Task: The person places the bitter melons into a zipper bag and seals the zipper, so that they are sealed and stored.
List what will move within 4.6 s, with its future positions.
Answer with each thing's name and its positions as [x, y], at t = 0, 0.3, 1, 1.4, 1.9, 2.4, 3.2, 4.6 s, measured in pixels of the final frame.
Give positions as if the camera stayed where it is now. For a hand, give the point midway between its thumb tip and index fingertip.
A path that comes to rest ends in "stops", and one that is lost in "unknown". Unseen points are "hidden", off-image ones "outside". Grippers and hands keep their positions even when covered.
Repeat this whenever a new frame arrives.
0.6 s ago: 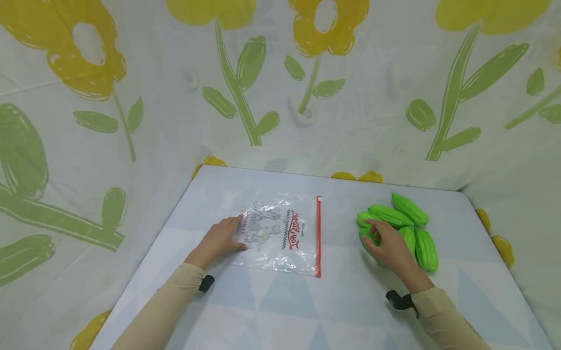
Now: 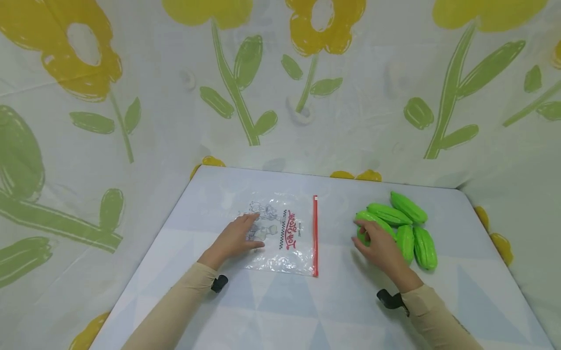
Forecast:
clear zipper bag with red zip: [275, 234] [274, 234] [269, 235] [267, 234] [266, 235] stops
left hand: [259, 230] [265, 235] [264, 236] [271, 238] [270, 240] [273, 237] [283, 243] [286, 240]
right hand: [353, 231] [351, 231] [343, 234] [336, 238] [327, 239] [321, 236] [312, 237] [304, 237]

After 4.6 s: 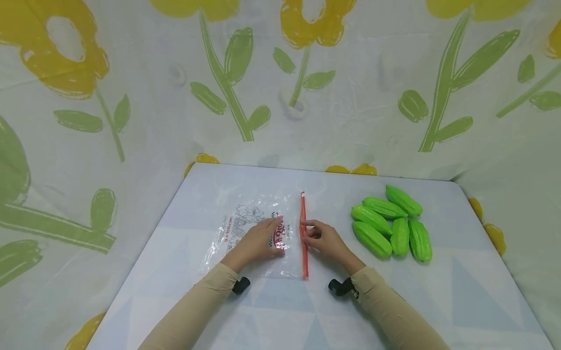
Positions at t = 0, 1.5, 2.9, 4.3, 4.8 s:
left hand: [282, 236] [301, 233] stops

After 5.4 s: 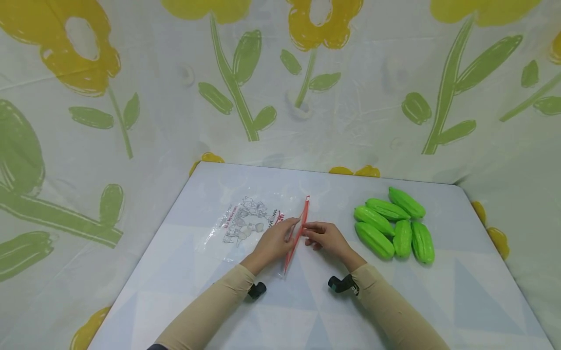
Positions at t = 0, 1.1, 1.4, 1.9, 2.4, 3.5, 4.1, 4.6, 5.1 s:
left hand: [295, 230] [294, 232] [292, 231] [298, 234] [295, 230] [293, 222] [293, 224] [295, 223] [293, 219]

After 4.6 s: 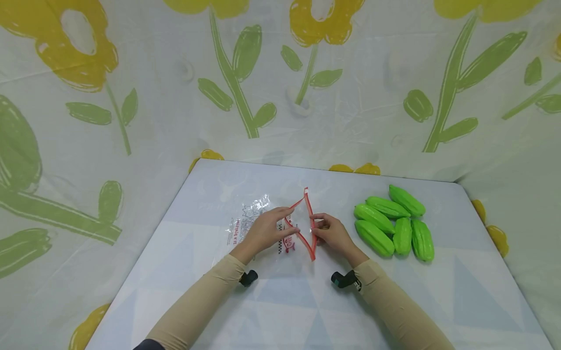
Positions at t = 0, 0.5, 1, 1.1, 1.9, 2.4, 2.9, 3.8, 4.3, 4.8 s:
clear zipper bag with red zip: [266, 227] [267, 225] [267, 226] [267, 226] [265, 225] [261, 224] [260, 224] [258, 225] stops
right hand: [309, 225] [310, 225] [310, 225] [310, 225] [309, 224] [309, 224] [310, 224] [317, 227] [327, 229] [338, 230]

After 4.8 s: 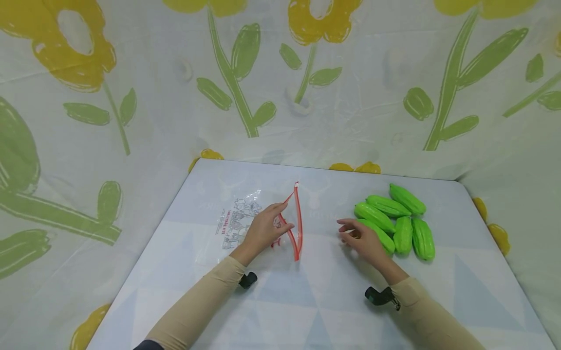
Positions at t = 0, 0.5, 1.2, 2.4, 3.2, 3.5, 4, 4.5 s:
green bitter melon: [378, 237] [378, 237] [378, 237] [373, 237] [363, 233] [359, 231] [355, 231] [351, 230]
right hand: [338, 230] [353, 226] [370, 228] [377, 238] [362, 234] [358, 233] [355, 234] [351, 234]

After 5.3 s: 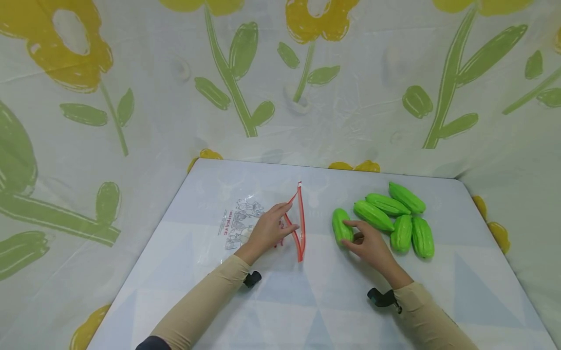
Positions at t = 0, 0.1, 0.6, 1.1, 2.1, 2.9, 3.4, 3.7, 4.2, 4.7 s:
clear zipper bag with red zip: [258, 225] [258, 225] [258, 225] [259, 225] [263, 225] [266, 225] stops
green bitter melon: [343, 227] [342, 228] [338, 226] [333, 225] [316, 225] [318, 226] [320, 225] [319, 225] [316, 226] [313, 226]
left hand: [294, 216] [294, 216] [294, 216] [295, 216] [300, 217] [302, 217] stops
right hand: [342, 233] [341, 233] [338, 232] [333, 232] [316, 233] [317, 233] [319, 230] [318, 228] [316, 229] [312, 231]

